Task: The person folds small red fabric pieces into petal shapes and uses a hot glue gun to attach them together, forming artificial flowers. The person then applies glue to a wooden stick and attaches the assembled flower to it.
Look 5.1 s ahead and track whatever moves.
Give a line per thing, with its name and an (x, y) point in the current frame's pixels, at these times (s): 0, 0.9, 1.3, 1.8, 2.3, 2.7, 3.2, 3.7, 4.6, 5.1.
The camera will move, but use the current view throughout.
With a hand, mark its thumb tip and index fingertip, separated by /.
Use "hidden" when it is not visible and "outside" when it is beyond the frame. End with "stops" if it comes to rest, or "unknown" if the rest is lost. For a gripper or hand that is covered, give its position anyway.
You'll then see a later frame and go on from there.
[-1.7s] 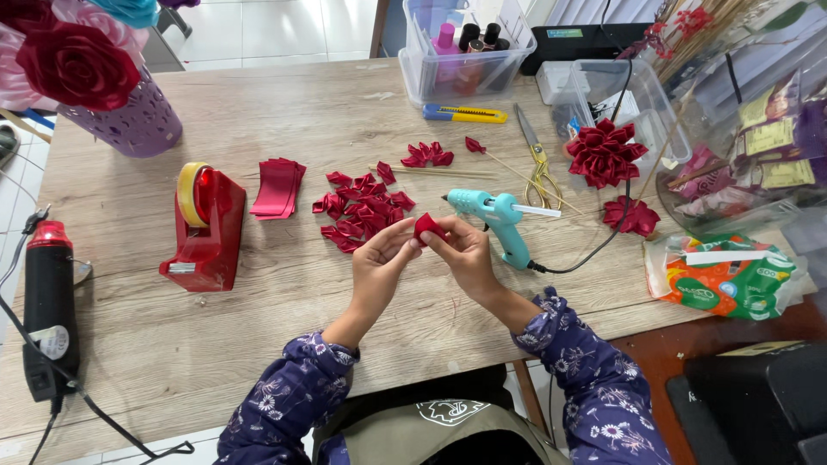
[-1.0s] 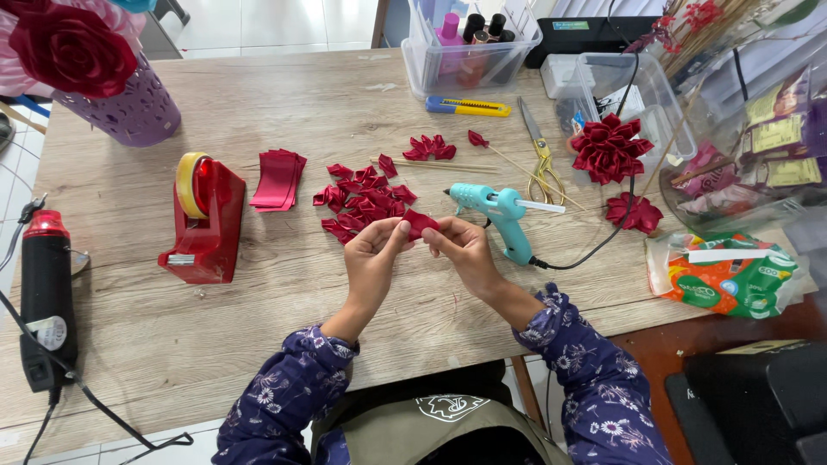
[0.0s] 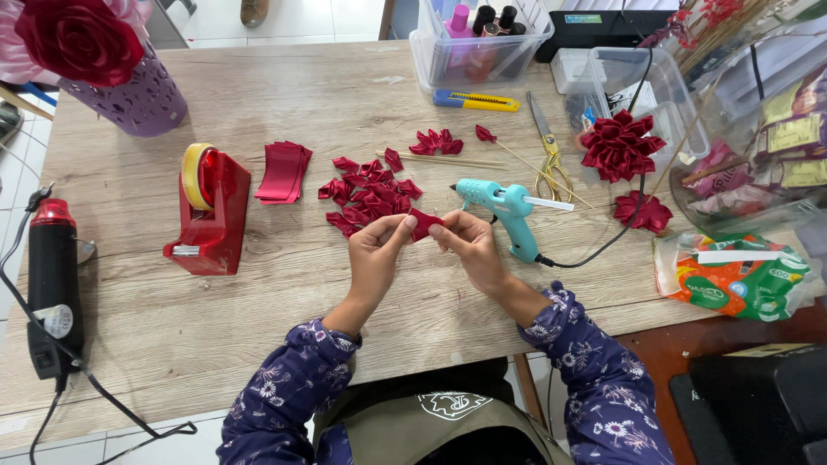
red satin fabric petal: (424, 223) (429, 232) (429, 233) (439, 245) (433, 234) (427, 229) (433, 218) (436, 224) (437, 234) (439, 237)
left hand: (415, 217)/(413, 213) (426, 226)/(424, 222) (427, 229)/(425, 224) (436, 239)/(436, 235) (423, 229)/(423, 225) (418, 223)/(420, 222) (418, 224)/(416, 195) (425, 228)/(415, 204) (427, 229)/(413, 212) (432, 235)/(422, 213)
right hand: (433, 228)/(437, 231) (437, 224)/(428, 217) (436, 232)/(452, 194) (433, 231)/(446, 202) (458, 216)/(441, 193) (485, 226)/(431, 205) (448, 220)/(462, 191) (440, 227)/(450, 195) (432, 238)/(441, 201) (435, 235)/(447, 198)

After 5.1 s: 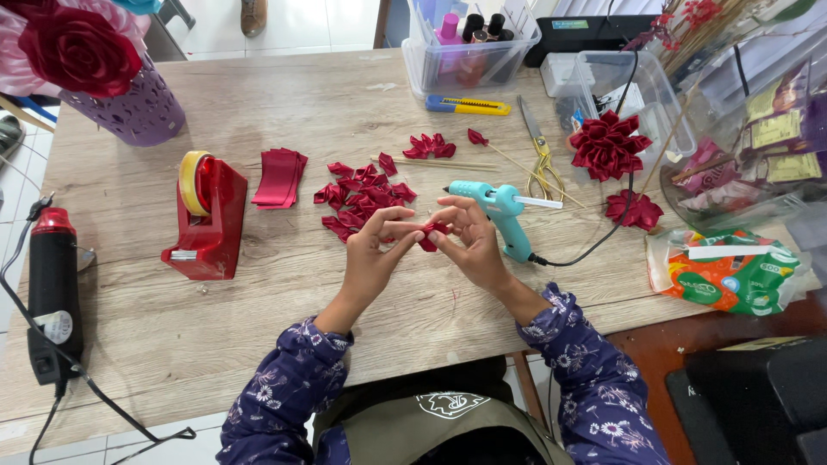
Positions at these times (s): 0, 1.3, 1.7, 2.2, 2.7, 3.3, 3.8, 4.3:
red satin fabric petal: (432, 236) (419, 228) (419, 227) (403, 211) (396, 202) stops
turquoise hot glue gun: (498, 203) (498, 203) (498, 203) (492, 201) (481, 213) (464, 232) stops
left hand: (424, 234)/(414, 214) (414, 232)/(409, 207) (414, 229)/(419, 217) (393, 220)/(392, 203) (388, 214)/(385, 199) stops
right hand: (427, 235)/(439, 198) (425, 232)/(435, 203) (432, 222)/(441, 201) (498, 241)/(536, 232) (457, 227)/(464, 229) (452, 239)/(467, 239) (451, 240)/(467, 242) (455, 246)/(470, 243)

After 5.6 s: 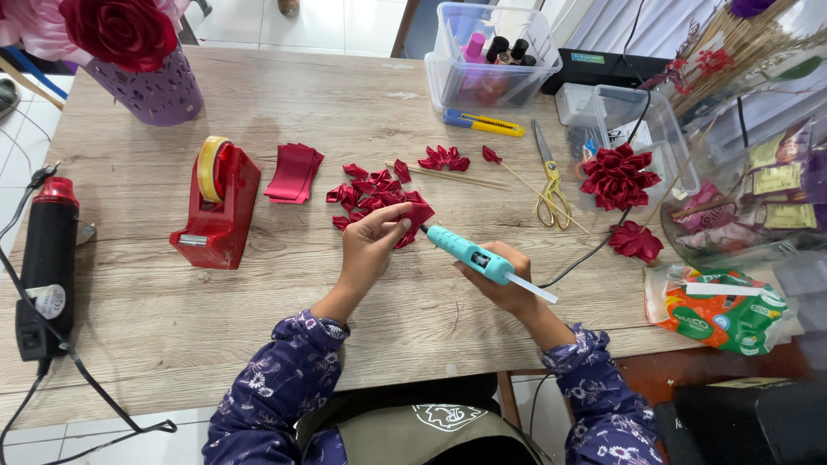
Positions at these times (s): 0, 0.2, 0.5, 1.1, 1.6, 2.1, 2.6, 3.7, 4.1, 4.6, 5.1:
red satin fabric petal: (419, 213) (419, 215) (414, 214) (416, 215) (426, 231) (423, 242) (422, 242) (428, 263) (426, 263) (422, 244) (421, 257)
turquoise hot glue gun: (473, 256) (472, 257) (502, 229) (507, 224) stops
left hand: (411, 224)/(408, 204) (415, 222)/(411, 203) (407, 221)/(407, 204) (406, 219)/(404, 194) (426, 235)/(415, 203) (422, 239)/(414, 215) (416, 236)/(410, 214) (432, 260)/(428, 231) (432, 261)/(428, 230) (426, 240)/(412, 217) (421, 256)/(423, 242)
right hand: (458, 262)/(471, 259) (458, 264)/(470, 262) (485, 243)/(498, 251) (518, 275)/(553, 276) (438, 236)/(441, 228) (433, 239)/(435, 236) (438, 244)/(433, 235) (435, 267)/(436, 237) (436, 267)/(440, 241) (432, 251)/(438, 225) (434, 255)/(436, 237)

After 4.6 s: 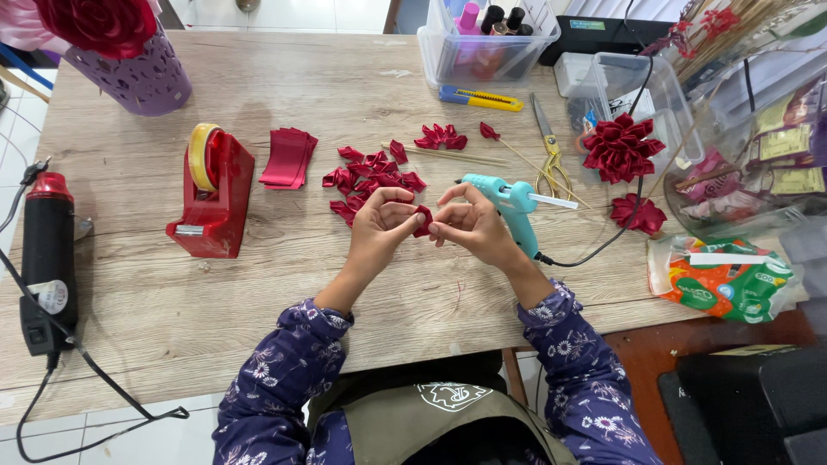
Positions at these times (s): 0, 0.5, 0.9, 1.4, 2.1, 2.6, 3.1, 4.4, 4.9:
left hand: (426, 218)/(411, 195) (422, 234)/(423, 221) (421, 215)/(419, 202) (420, 219)/(420, 212) (424, 218)/(420, 209) (426, 217)/(420, 206) (432, 223)/(429, 215) stops
right hand: (432, 229)/(438, 202) (435, 233)/(436, 215) (418, 229)/(420, 223) (427, 219)/(429, 218) (449, 200)/(438, 194) (434, 213)/(433, 216) (438, 205)/(438, 225) (424, 211)/(431, 234) (434, 210)/(439, 233)

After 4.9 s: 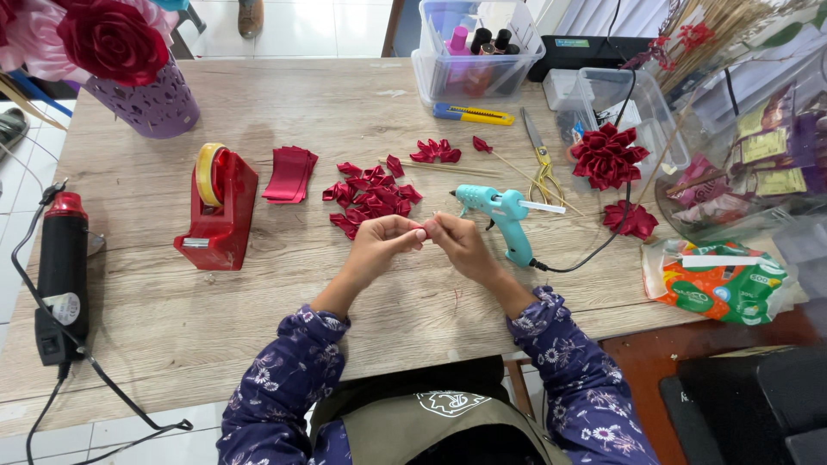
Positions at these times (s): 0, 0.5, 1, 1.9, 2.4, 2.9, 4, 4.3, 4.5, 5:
red satin fabric petal: (423, 232) (428, 210) (396, 209) hidden hidden hidden hidden hidden hidden hidden
turquoise hot glue gun: (500, 208) (500, 208) (500, 208) (500, 208) (500, 208) (500, 208) (500, 208) (502, 202) (498, 203) (498, 226)
thin wooden stick: (451, 168) (451, 168) (451, 168) (451, 168) (428, 160) (416, 235) (423, 279) (423, 277) (418, 270) (416, 256)
left hand: (424, 235)/(422, 228) (399, 212)/(398, 192) (401, 220)/(398, 212) (372, 197)/(368, 177) (375, 205)/(376, 188) (402, 205)/(404, 185) (432, 243)/(432, 234) (434, 241)/(434, 233) (428, 235)/(430, 227) (423, 234)/(428, 228)
right hand: (427, 220)/(433, 243) (440, 216)/(437, 213) (423, 231)/(422, 225) (407, 160)/(414, 165) (413, 145)/(414, 136) (415, 212)/(413, 203) (496, 227)/(508, 252) (494, 236)/(516, 202) (487, 220)/(489, 216) (479, 233)/(486, 230)

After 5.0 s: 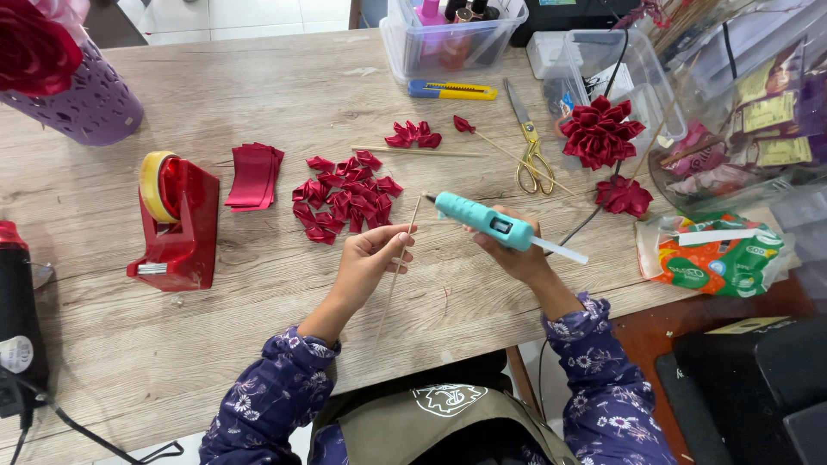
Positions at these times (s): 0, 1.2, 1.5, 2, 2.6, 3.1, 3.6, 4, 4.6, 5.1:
thin wooden stick: (399, 262) (377, 258) (382, 261) stops
left hand: (406, 236)/(411, 227) (389, 225)/(398, 217) (399, 229)/(404, 222) (400, 230)/(405, 224) (401, 231)/(405, 225) stops

